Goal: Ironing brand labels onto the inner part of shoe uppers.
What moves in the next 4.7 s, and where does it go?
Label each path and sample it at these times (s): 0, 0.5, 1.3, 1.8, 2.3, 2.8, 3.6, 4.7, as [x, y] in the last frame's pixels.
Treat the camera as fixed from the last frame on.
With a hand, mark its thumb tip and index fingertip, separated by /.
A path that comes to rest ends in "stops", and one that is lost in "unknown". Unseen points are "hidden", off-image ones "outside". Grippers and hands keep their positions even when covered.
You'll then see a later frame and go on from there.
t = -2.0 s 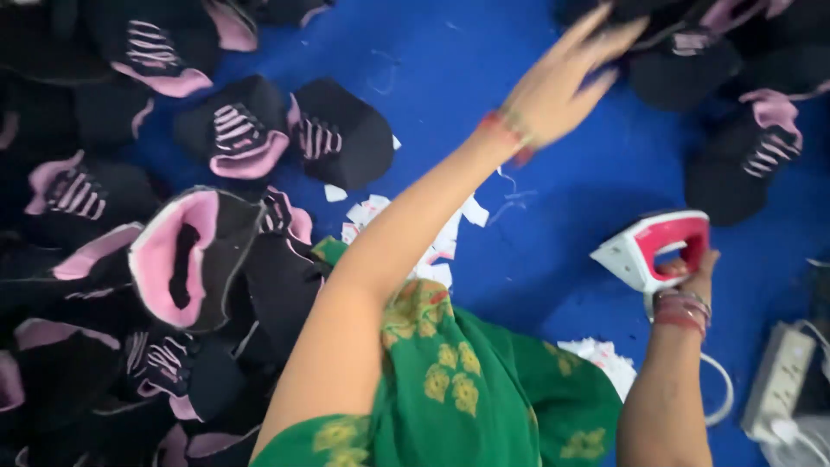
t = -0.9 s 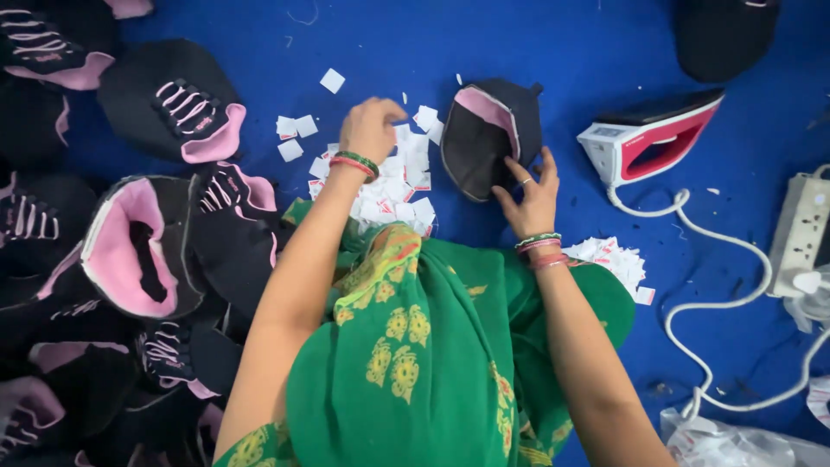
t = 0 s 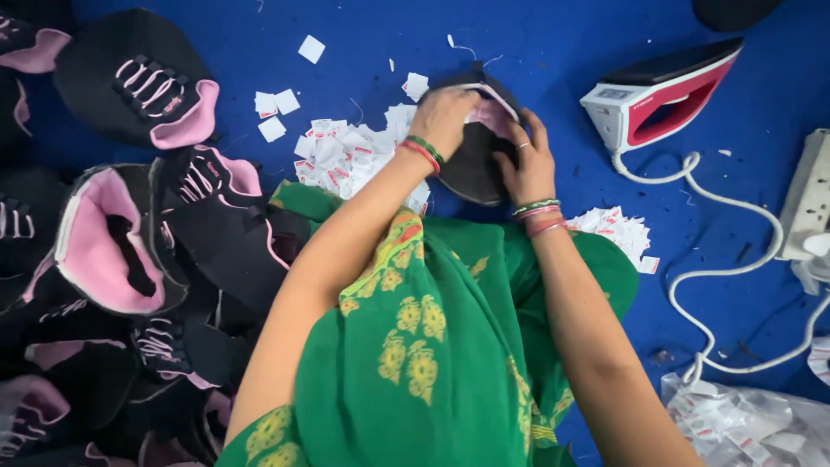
red and white iron: [659, 99] [659, 99] [659, 99] [659, 99] [659, 99] [665, 100] [493, 169] [492, 143]
black shoe upper with pink lining: [477, 136] [479, 136] [481, 128] [484, 123] [481, 119] [481, 120] [480, 101] [483, 90]
small white brand label: [425, 110] [489, 119] [489, 112] [488, 101] [487, 99] [491, 100] [485, 79] hidden
left hand: [459, 117]/[479, 108] [480, 105]/[491, 104] [480, 115]/[483, 104] [476, 130]/[482, 112] [473, 132]/[480, 105] [473, 129]/[484, 100] [469, 113]/[482, 83] [445, 111]/[457, 67]
right hand: [496, 156]/[508, 122] [498, 158]/[514, 119] [501, 155]/[492, 119] [503, 147]/[500, 105] [510, 144]/[504, 108] [679, 115]/[710, 112] [517, 141]/[523, 98] [511, 100]/[536, 58]

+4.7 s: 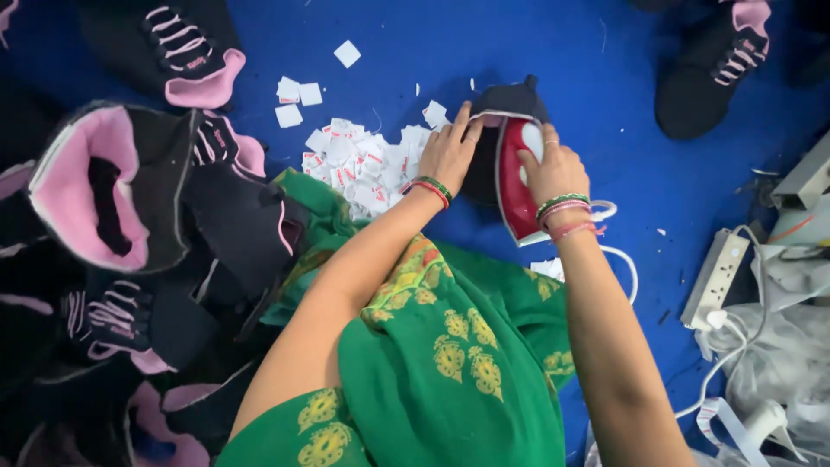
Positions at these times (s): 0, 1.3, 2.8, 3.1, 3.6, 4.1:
red and white iron: [525, 179] [536, 190] [528, 166] [538, 171] [596, 241] [627, 212]
black shoe upper with pink lining: [501, 140] [510, 146] [509, 136] [513, 128] [565, 113] hidden
black shoe upper with pink lining: [162, 45] [162, 45] [162, 45] [162, 45] [162, 45] [164, 82]
left hand: [457, 150]/[477, 117] [473, 150]/[495, 125] [474, 138]/[499, 107] [475, 131]/[495, 101] [589, 74]/[581, 55] [251, 33]/[226, 18]
right hand: [520, 154]/[545, 126] [523, 170]/[541, 141] [518, 134]/[539, 107] [530, 154]/[546, 129] [623, 219]/[634, 219] [669, 209]/[653, 205]

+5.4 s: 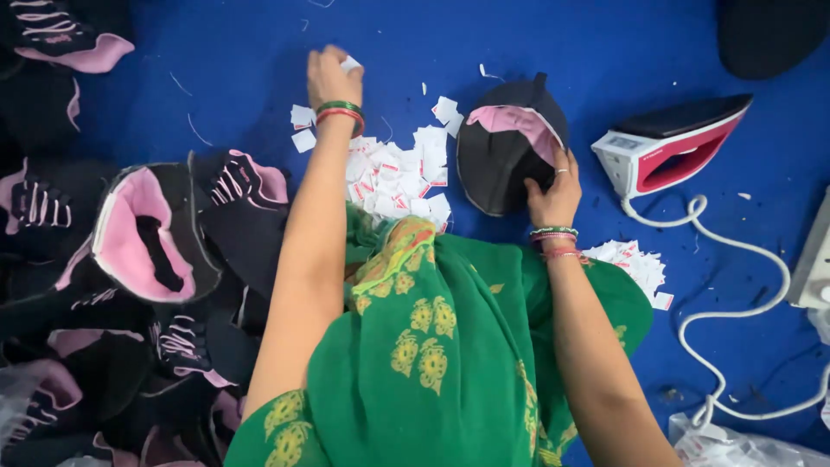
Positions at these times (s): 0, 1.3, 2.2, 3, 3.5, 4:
small white brand label: [349, 64] [502, 164] hidden [525, 117] [521, 115] [527, 120]
left hand: [356, 65]/[349, 54] [496, 166]/[496, 161] [529, 113]/[531, 115] [491, 153]/[519, 123] stops
right hand: [528, 182]/[558, 144] [509, 179]/[514, 172] [515, 159]/[538, 124] [530, 158]/[531, 119] [529, 156]/[526, 126] [689, 158]/[729, 152]

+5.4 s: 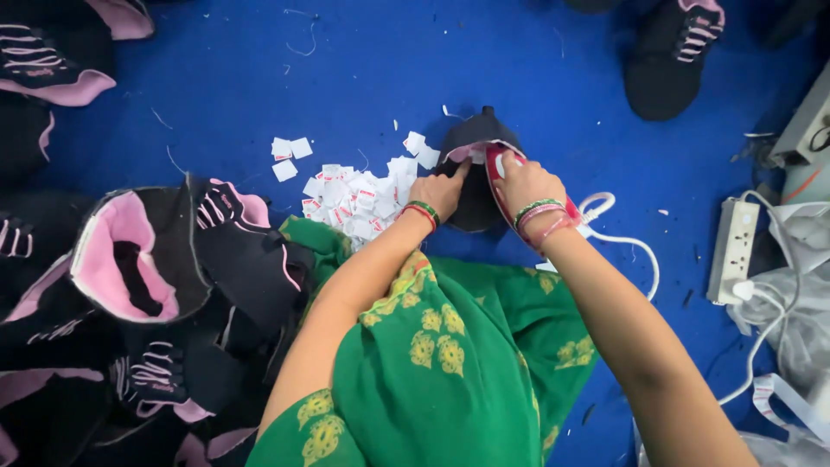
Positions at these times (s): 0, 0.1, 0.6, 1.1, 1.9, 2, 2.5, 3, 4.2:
red and white iron: [521, 197] [525, 201] [505, 196] [517, 204] [538, 213] [534, 205] [518, 200] [531, 214] [594, 200]
black shoe upper with pink lining: [477, 173] [477, 172] [477, 176] [479, 179] [480, 184] [482, 182] [484, 182] [482, 181] [575, 69]
left hand: [449, 187]/[469, 155] [448, 188]/[469, 156] [447, 187]/[453, 177] [445, 190]/[455, 150] [447, 190]/[457, 154] [448, 189]/[460, 151] [448, 189]/[460, 153] [448, 188]/[460, 152] [584, 29]/[579, 17]
right hand: [494, 182]/[509, 154] [497, 183]/[513, 156] [485, 181]/[496, 150] [493, 186]/[510, 157] [506, 189]/[519, 178] [499, 191]/[516, 175] [491, 184]/[507, 157] [510, 184]/[522, 178] [610, 175]/[619, 172]

